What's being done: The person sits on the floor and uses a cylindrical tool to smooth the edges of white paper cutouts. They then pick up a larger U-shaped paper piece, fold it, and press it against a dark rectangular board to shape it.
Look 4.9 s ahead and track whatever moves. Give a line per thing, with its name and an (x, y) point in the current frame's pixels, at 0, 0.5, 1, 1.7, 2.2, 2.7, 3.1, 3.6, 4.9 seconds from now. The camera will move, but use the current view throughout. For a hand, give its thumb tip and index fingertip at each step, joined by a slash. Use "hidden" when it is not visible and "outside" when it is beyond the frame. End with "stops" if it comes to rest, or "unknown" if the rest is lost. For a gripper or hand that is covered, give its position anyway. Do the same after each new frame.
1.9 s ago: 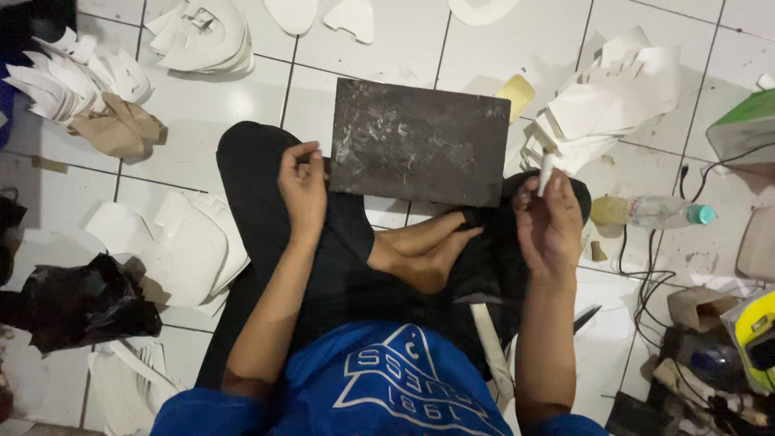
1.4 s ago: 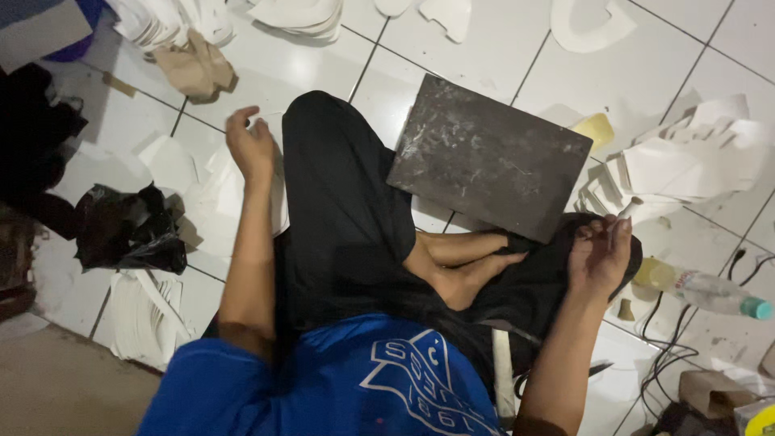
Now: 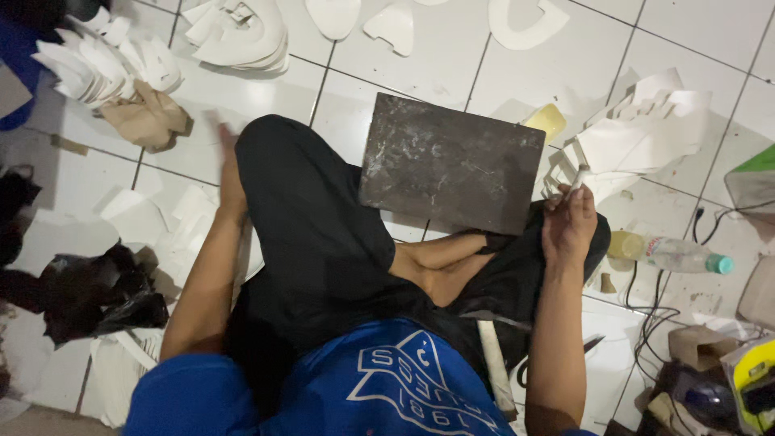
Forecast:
white cigarette-like stick: (579, 180) (576, 94) (547, 106) (539, 106) stops
small white shield-shaped cutout: (334, 16) (334, 16) (334, 16) (335, 20) (382, 21) (448, 160) (433, 172) stops
large white U-shaped cutout: hidden hidden hidden outside outside outside outside outside (449, 264)
left hand: (152, 138)/(151, 134) (282, 143)/(271, 147) (274, 124)/(305, 134) (313, 21)/outside (378, 29)/(376, 5) (438, 161)/(436, 120) outside outside (431, 242)/(421, 227)
right hand: (579, 191)/(577, 185) (576, 103)/(579, 98) (554, 115)/(553, 105) (592, 192)/(597, 186) (578, 198)/(586, 189) (574, 202)/(576, 195) (572, 199)/(572, 196) (568, 194)/(567, 190) (466, 254)/(485, 234)

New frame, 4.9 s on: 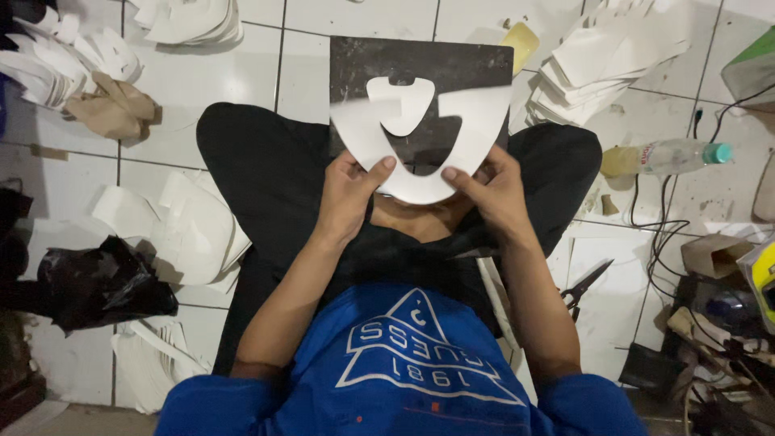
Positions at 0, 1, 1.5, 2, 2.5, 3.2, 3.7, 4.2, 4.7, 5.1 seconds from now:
large white U-shaped cutout: (420, 184) (488, 196) (437, 136) (421, 151) (408, 156) (406, 144) (407, 142) (406, 143) (404, 139) (396, 138)
left hand: (396, 161)/(387, 151) (404, 130)/(419, 109) (369, 123)/(357, 77) (405, 138)/(404, 133) (390, 128)/(388, 109) (392, 126)/(392, 111) (394, 127)/(392, 107) (392, 128)/(393, 108) (416, 168)/(412, 137) (423, 188)/(414, 146)
right hand: (437, 172)/(454, 149) (505, 182)/(529, 161) (471, 111)/(497, 75) (445, 138)/(459, 119) (430, 147)/(443, 139) (423, 138)/(422, 130) (424, 140)/(427, 132) (423, 141)/(431, 138) (423, 140)/(423, 132) (425, 147)/(425, 137)

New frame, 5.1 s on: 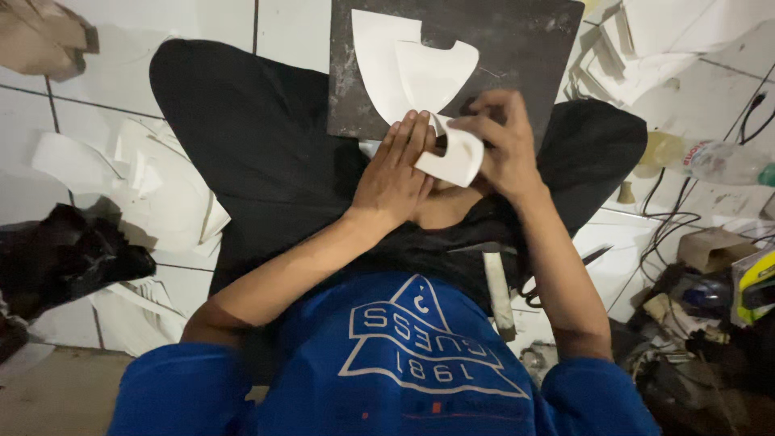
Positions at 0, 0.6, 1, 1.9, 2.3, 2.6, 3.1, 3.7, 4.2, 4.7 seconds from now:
small white shield-shaped cutout: (435, 74) (435, 74) (435, 74) (435, 74) (435, 74) (428, 72) (438, 103) (420, 87) (416, 81) (424, 85)
large white U-shaped cutout: (414, 116) (416, 115) (413, 110) (420, 109) (421, 115) (423, 120) (433, 44) (426, 39) stops
left hand: (437, 174)/(435, 125) (445, 149)/(437, 108) (455, 144)/(442, 98) (435, 95)/(463, 68) (446, 106)/(457, 75) (430, 177)/(426, 180) (420, 108)/(389, 41) (418, 114)/(449, 96) (420, 116)/(439, 91) (422, 106)/(433, 89)
right hand: (452, 140)/(452, 123) (467, 95)/(483, 91) (487, 76)/(500, 71) (474, 65)/(482, 20) (466, 65)/(462, 49) (449, 73)/(472, 25) (558, 102)/(553, 110) (468, 80)/(491, 69) (471, 55)/(469, 72) (463, 59)/(477, 85)

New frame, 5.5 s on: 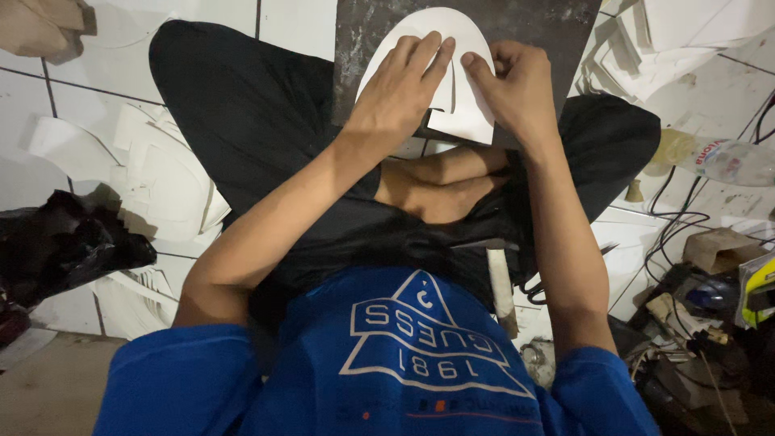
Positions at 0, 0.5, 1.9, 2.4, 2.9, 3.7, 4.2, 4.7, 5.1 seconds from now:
small white shield-shaped cutout: (438, 87) (444, 89) (448, 92) (455, 103) (457, 105) (456, 104) (449, 85) (446, 85) (458, 142)
large white U-shaped cutout: (437, 23) (439, 22) (454, 32) (457, 35) (455, 35) (457, 36) (447, 32) (454, 32) (470, 98)
left hand: (417, 78)/(449, 40) (427, 79)/(449, 42) (458, 107)/(463, 94) (455, 105)/(466, 94) (457, 105)/(466, 92) (456, 112)/(467, 92) (451, 110)/(466, 88) (410, 51)/(393, 39) (442, 126)/(440, 93)
right hand: (469, 56)/(487, 82) (481, 92)/(498, 78) (485, 120)/(494, 99) (470, 131)/(471, 115) (483, 140)/(476, 121) (486, 144)/(469, 124) (446, 159)/(457, 125) (519, 68)/(552, 36) (491, 109)/(503, 125)

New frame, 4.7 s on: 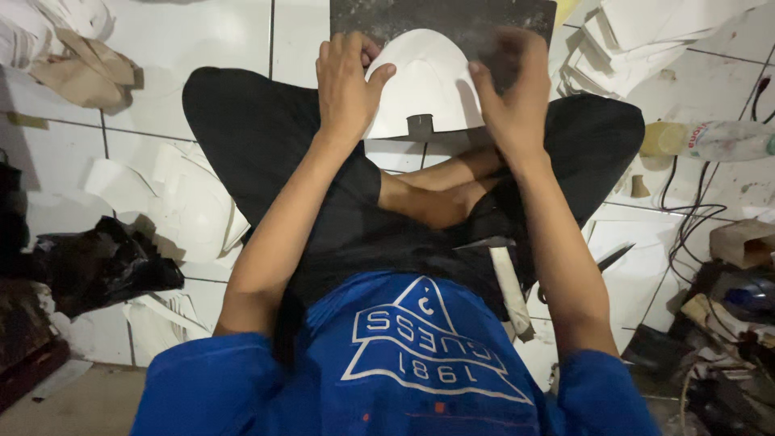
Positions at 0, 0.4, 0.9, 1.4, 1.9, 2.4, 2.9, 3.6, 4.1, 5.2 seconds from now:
small white shield-shaped cutout: (421, 90) (431, 128) (430, 203) (435, 195) (429, 185) (423, 196) (414, 221) (419, 206) (432, 209) (428, 170)
large white U-shaped cutout: (421, 45) (435, 88) (438, 159) (440, 163) (432, 147) (425, 159) (461, 214) (432, 251) (434, 258) (422, 216)
left hand: (391, 68)/(374, 59) (411, 111)/(411, 89) (436, 171)/(438, 157) (415, 189)/(406, 184) (408, 220)/(394, 174) (405, 236)/(392, 163) (383, 214)/(380, 153) (413, 192)/(409, 190) (388, 198)/(390, 184) (385, 149)/(376, 156)
right hand: (478, 64)/(500, 34) (454, 96)/(469, 110) (444, 168)/(445, 160) (460, 174)/(469, 170) (447, 220)/(467, 204) (431, 223)/(455, 197) (438, 210)/(441, 191) (454, 203)/(468, 179) (480, 170)/(493, 175) (454, 162)/(473, 163)

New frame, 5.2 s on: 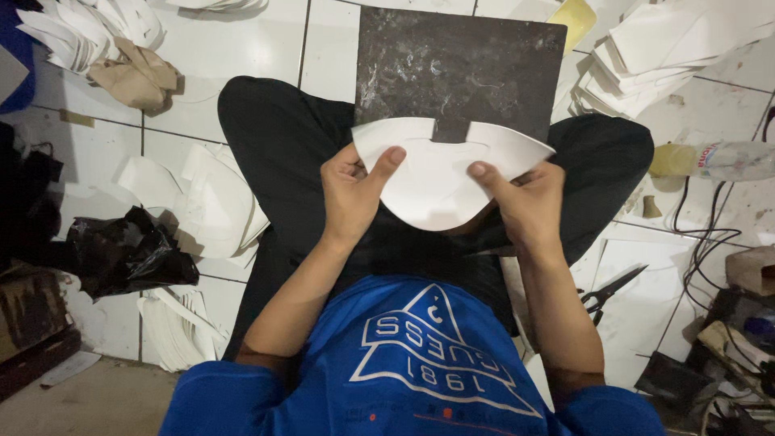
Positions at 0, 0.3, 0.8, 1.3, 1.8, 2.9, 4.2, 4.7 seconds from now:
small white shield-shaped cutout: (444, 167) (449, 142) (457, 142) (439, 114) (368, 21) (450, 127) (455, 79) (461, 98)
large white U-shaped cutout: (437, 211) (440, 197) (450, 181) (439, 159) (381, 80) (454, 166) (451, 120) (455, 131)
left hand: (406, 144)/(396, 152) (418, 167)/(406, 173) (437, 168)/(428, 167) (427, 138)/(427, 148) (384, 84)/(360, 34) (446, 153)/(434, 147) (415, 95)/(429, 80) (416, 111)/(423, 107)
right hand: (469, 162)/(487, 164) (459, 182)/(480, 174) (435, 182)/(462, 174) (448, 156)/(473, 131) (485, 148)/(492, 128) (475, 155)/(489, 146) (501, 290)/(531, 287) (503, 292)/(530, 287)

